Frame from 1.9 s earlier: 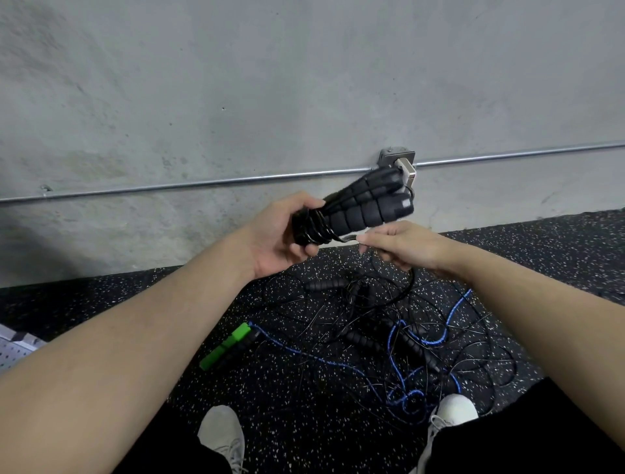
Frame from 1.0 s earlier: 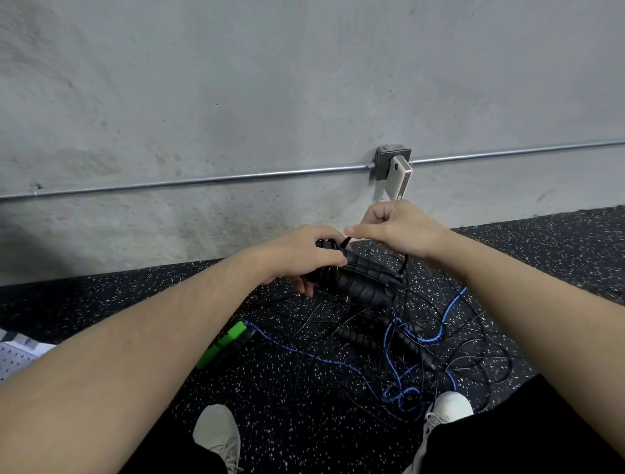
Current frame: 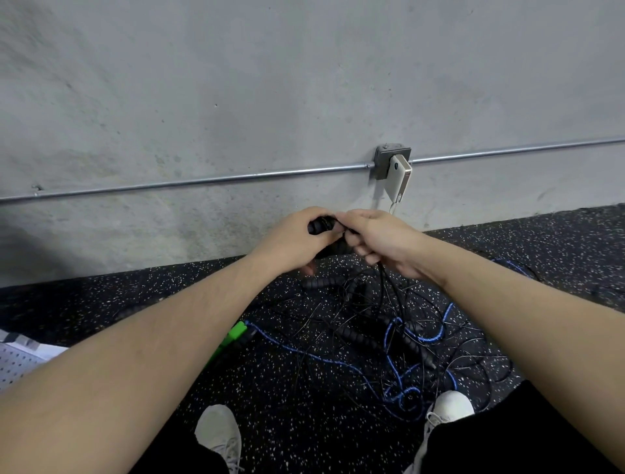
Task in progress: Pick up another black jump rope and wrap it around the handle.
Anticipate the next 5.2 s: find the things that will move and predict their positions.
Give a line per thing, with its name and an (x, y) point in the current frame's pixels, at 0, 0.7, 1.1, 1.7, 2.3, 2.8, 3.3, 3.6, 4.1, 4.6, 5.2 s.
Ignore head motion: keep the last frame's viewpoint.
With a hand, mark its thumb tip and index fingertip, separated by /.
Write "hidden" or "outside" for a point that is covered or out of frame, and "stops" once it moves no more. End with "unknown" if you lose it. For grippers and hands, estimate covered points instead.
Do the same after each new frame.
black jump rope with foam handles: (327, 235) (326, 201) (334, 190) (329, 187) (309, 182) (313, 179) (336, 232) (342, 284) (339, 271) (329, 255) (319, 229)
left hand: (343, 228)/(341, 217) (330, 214)/(317, 197) (323, 189)/(320, 191) (322, 185)/(314, 190) (297, 178)/(304, 183) (297, 177)/(312, 191) (322, 217)/(320, 226) (337, 266)/(328, 254) (340, 262)/(341, 244) (342, 244)/(330, 233) (327, 217)/(327, 204)
right hand: (337, 215)/(334, 233) (329, 208)/(336, 226) (329, 196)/(338, 214) (323, 198)/(336, 210) (329, 214)/(323, 232) (339, 226)/(333, 245) (368, 253)/(380, 263) (350, 257)/(356, 259) (337, 231)/(344, 234) (337, 226)/(333, 249) (337, 219)/(323, 234)

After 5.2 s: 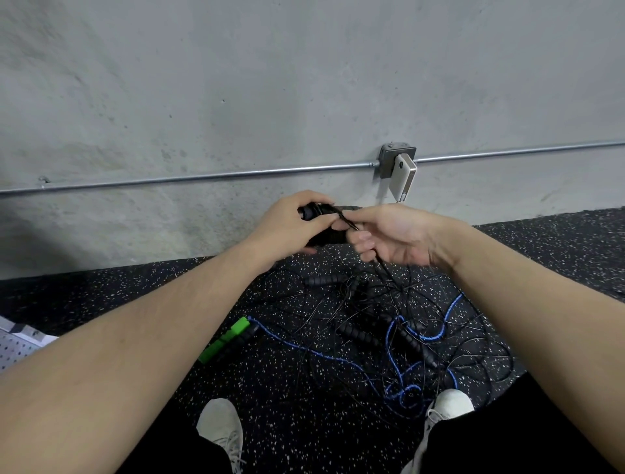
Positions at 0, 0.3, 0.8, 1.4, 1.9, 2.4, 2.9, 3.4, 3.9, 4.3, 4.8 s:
black jump rope with foam handles: (326, 225) (323, 212) (326, 193) (330, 203) (322, 195) (308, 184) (335, 209) (349, 276) (348, 275) (337, 271) (329, 245)
left hand: (334, 214)/(335, 201) (329, 197)/(325, 194) (316, 181)/(310, 181) (328, 190)/(337, 209) (321, 179)/(328, 195) (301, 168)/(314, 183) (324, 195)/(335, 211) (353, 270)/(344, 256) (357, 279)/(354, 255) (346, 271)/(335, 256) (349, 236)/(339, 230)
right hand: (344, 215)/(330, 229) (328, 211)/(328, 232) (333, 202)/(334, 227) (338, 203)/(344, 229) (339, 196)/(344, 217) (362, 209)/(369, 232) (362, 223)/(372, 243) (350, 241)/(358, 244) (341, 239)/(348, 241) (339, 226)/(342, 234) (344, 218)/(350, 243)

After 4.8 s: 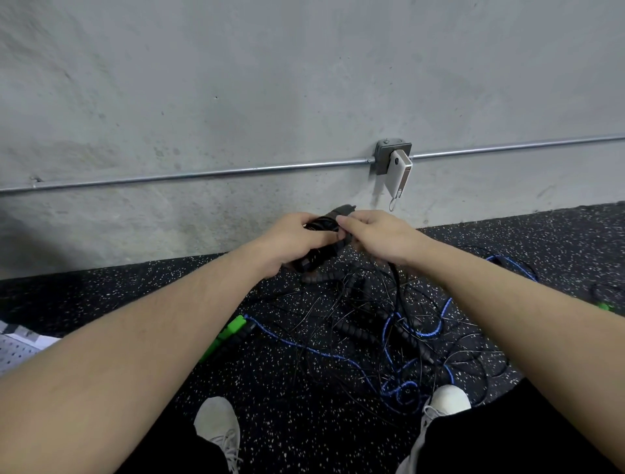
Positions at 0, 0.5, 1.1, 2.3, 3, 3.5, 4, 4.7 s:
black jump rope with foam handles: (322, 242) (322, 216) (313, 208) (333, 247) (328, 277) (325, 252) (324, 225) (313, 205)
left hand: (343, 233)/(333, 227) (324, 188)/(320, 214) (309, 194)/(319, 210) (331, 228)/(331, 246) (343, 259)/(333, 255) (331, 228)/(324, 234) (331, 201)/(317, 212) (309, 189)/(327, 208)
right hand: (337, 215)/(343, 240) (336, 216)/(347, 241) (351, 218)/(346, 237) (361, 242)/(360, 249) (336, 244)/(332, 245) (346, 227)/(346, 236) (348, 208)/(356, 219) (365, 228)/(355, 228)

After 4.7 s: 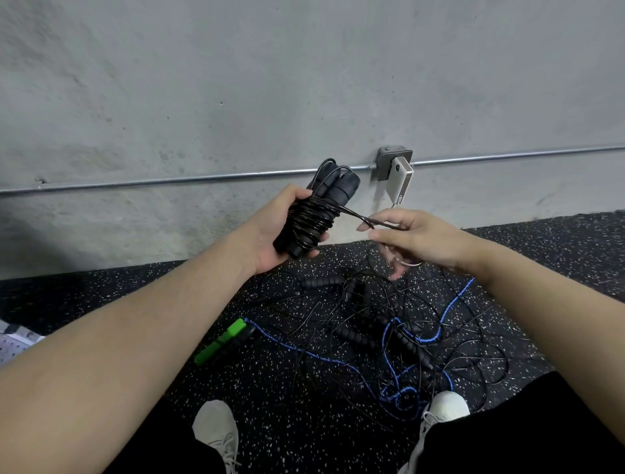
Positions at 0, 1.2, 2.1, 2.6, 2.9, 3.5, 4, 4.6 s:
black jump rope with foam handles: (316, 210) (353, 277) (348, 263) (352, 256) (351, 256) (354, 262) (349, 257) (342, 254)
left hand: (313, 195)/(330, 213) (371, 278)/(363, 241) (362, 242)/(365, 210) (358, 231)/(365, 206) (358, 228)/(364, 210) (355, 218)/(363, 220) (358, 222)/(370, 215) (349, 220)/(358, 211)
right hand: (367, 234)/(358, 233) (359, 242)/(360, 238) (361, 227)/(356, 222) (365, 219)/(361, 198) (368, 221)/(365, 209) (372, 222)/(368, 223) (369, 213)/(364, 211) (357, 205)/(356, 207)

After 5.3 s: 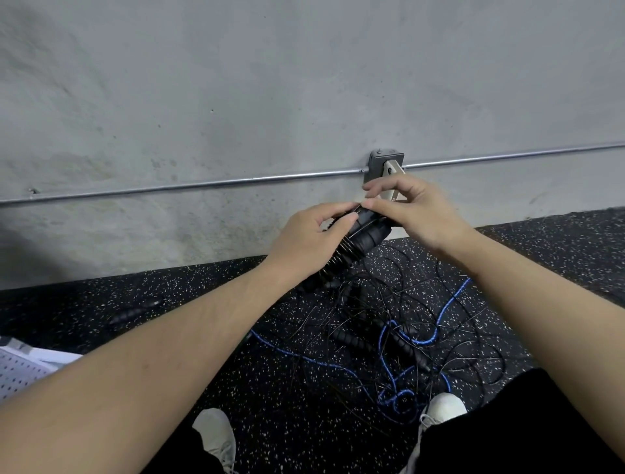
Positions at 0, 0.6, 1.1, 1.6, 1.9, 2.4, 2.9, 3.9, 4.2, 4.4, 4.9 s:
black jump rope with foam handles: (350, 244) (345, 228) (335, 221) (332, 219) (327, 219) (333, 216) (344, 218) (342, 240) (341, 236) (338, 233) (335, 227)
left hand: (353, 214)/(361, 201) (338, 202)/(343, 181) (331, 199)/(337, 182) (329, 199)/(335, 183) (328, 207)/(333, 188) (355, 238)/(343, 186) (356, 241)/(337, 182) (355, 211)/(362, 176) (346, 202)/(363, 170) (344, 197)/(357, 175) (358, 230)/(329, 179)
right hand: (364, 204)/(368, 197) (349, 197)/(350, 194) (345, 205)/(344, 193) (334, 195)/(338, 201) (331, 201)/(332, 210) (354, 202)/(345, 206) (359, 206)/(380, 215) (357, 207)/(363, 205) (349, 210)/(362, 206) (349, 192)/(350, 195) (350, 198)/(350, 207)

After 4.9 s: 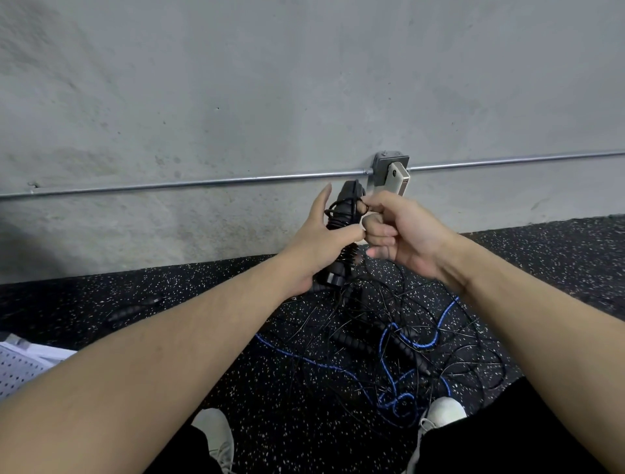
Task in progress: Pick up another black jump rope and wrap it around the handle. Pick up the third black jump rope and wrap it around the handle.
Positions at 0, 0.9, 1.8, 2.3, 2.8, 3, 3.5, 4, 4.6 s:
black jump rope with foam handles: (343, 230) (339, 212) (330, 231) (301, 225) (180, 278) (157, 322) (164, 389) stops
left hand: (366, 233)/(337, 181) (354, 231)/(348, 182) (357, 237)/(329, 192) (320, 223)/(295, 210) (200, 279)/(186, 271) (179, 320)/(161, 314) (181, 397)/(152, 388) (205, 366)/(203, 362) (219, 362)/(219, 345)
right hand: (358, 200)/(359, 210) (360, 189)/(381, 206) (356, 206)/(374, 221) (367, 205)/(356, 219) (249, 283)/(247, 289) (224, 301)/(222, 308) (230, 343)/(228, 351) (243, 345)/(240, 353) (262, 346)/(257, 353)

